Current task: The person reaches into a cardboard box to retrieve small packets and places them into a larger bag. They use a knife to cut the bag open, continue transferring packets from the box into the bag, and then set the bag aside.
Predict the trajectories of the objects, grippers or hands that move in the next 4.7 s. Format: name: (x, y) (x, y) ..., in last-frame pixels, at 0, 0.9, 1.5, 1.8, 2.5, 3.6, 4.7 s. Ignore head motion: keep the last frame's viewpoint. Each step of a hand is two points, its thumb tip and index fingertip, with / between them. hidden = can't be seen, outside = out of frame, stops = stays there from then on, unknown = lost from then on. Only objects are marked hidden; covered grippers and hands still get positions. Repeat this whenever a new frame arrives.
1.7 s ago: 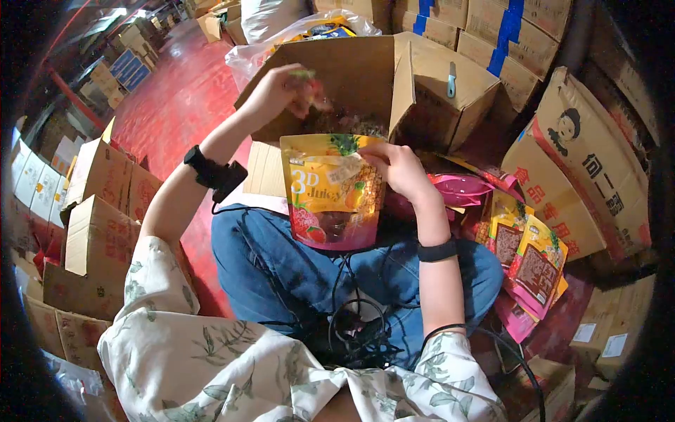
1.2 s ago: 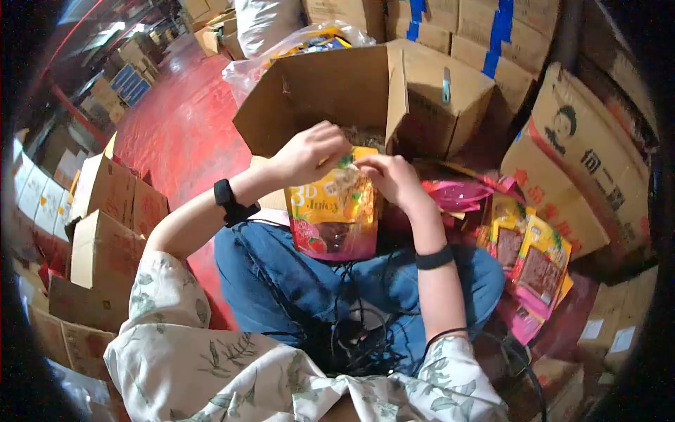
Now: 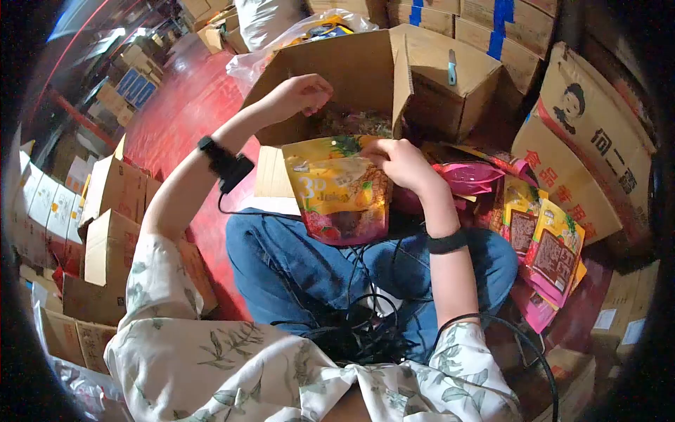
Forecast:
yellow and pink candy pouch: (340, 192) (340, 200) (342, 193) (339, 189) (342, 193) (326, 205) (331, 193)
handful of small candy packets: hidden hidden (324, 161) (310, 94) hidden hidden hidden
left hand: (327, 101)/(329, 96) (330, 218)/(337, 216) (330, 167)/(335, 162) (304, 94)/(306, 87) (338, 190)/(342, 188) (307, 230)/(318, 225) (320, 111)/(325, 97)
right hand: (374, 157)/(369, 152) (352, 174)/(350, 168) (371, 163)/(366, 158) (377, 160)/(369, 154) (369, 165)/(366, 162) (343, 186)/(333, 183) (369, 166)/(361, 163)

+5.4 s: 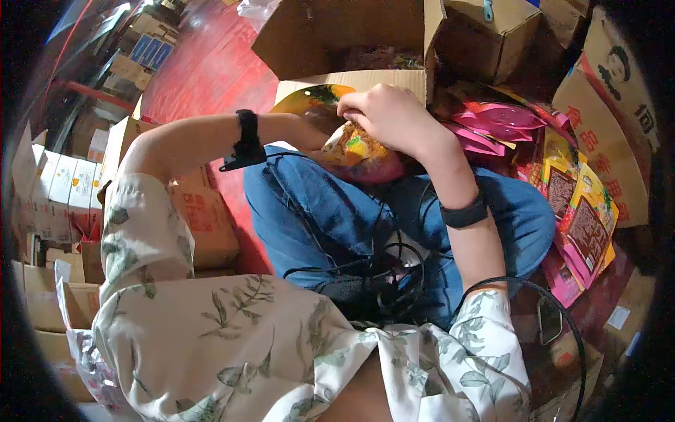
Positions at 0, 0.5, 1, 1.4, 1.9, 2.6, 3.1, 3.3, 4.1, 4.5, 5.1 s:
yellow and pink candy pouch: (348, 139) (343, 134) (344, 127) (348, 133) (344, 138) (347, 132) (345, 128) (347, 127) (355, 137) (357, 136) (338, 116)
left hand: (328, 150)/(337, 149) (327, 151)/(335, 149) (330, 26)/(331, 17) (353, 91)/(361, 77) (341, 155)/(353, 152) (343, 136)/(352, 131) (352, 20)/(344, 24) (347, 26)/(341, 20) (364, 162)/(361, 163) (373, 157)/(377, 156) (280, 16)/(295, 9)
right hand: (353, 116)/(348, 112) (356, 107)/(354, 106) (384, 94)/(375, 90) (388, 94)/(376, 88) (357, 112)/(354, 110) (369, 104)/(365, 101) (383, 97)/(376, 91) (388, 96)/(385, 92) (370, 121)/(367, 114) (368, 120)/(365, 113) (386, 105)/(382, 99)

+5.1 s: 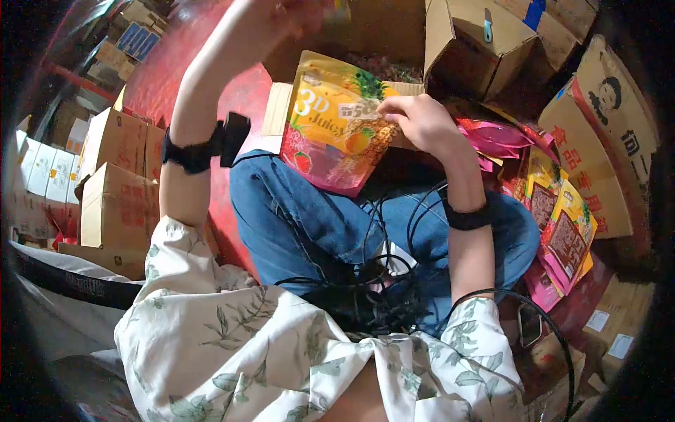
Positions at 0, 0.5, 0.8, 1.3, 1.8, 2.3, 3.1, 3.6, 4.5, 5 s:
yellow and pink candy pouch: (337, 124) (366, 127) (357, 51) (300, 20) (275, 44) (566, 25) hidden hidden hidden hidden
yellow and pink candy pouch: (567, 236) (567, 236) (567, 236) (567, 236) (567, 236) (567, 236) (569, 235) (568, 236) (383, 149) (381, 136)
left hand: (298, 15)/(314, 9) (351, 108)/(344, 102) (314, 49)/(317, 48) (317, 22)/(333, 16) (307, 38)/(311, 35) (333, 63)/(312, 33) (339, 74)/(338, 75) (341, 74)/(340, 76) (348, 93)/(347, 94) (339, 87)/(340, 89)
right hand: (388, 117)/(384, 110) (397, 88)/(390, 82) (469, 49)/(472, 28) (462, 54)/(468, 36) (442, 56)/(443, 35) unknown

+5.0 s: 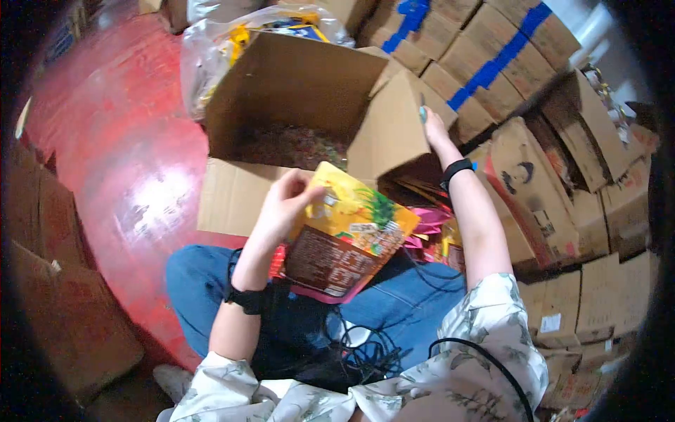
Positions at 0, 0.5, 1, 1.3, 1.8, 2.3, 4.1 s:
yellow and pink candy pouch: (343, 234) (339, 232) (338, 249) (329, 251) (332, 249) (337, 242) (331, 262)
small knife with teal handle: (423, 110) (446, 118) (392, 216) (342, 226) (393, 233) (471, 175) hidden
left hand: (320, 190)/(316, 189) (331, 197)/(329, 193) (318, 193)/(313, 189) (307, 199)/(304, 187) (307, 197)/(303, 187) (308, 196)/(302, 187) (328, 200)/(324, 193)
right hand: (417, 113)/(423, 111) (445, 121)/(451, 111) (429, 243)/(392, 219) (374, 238)/(337, 218) (413, 248)/(388, 227) (490, 214)/(477, 186) (353, 249)/(340, 241)

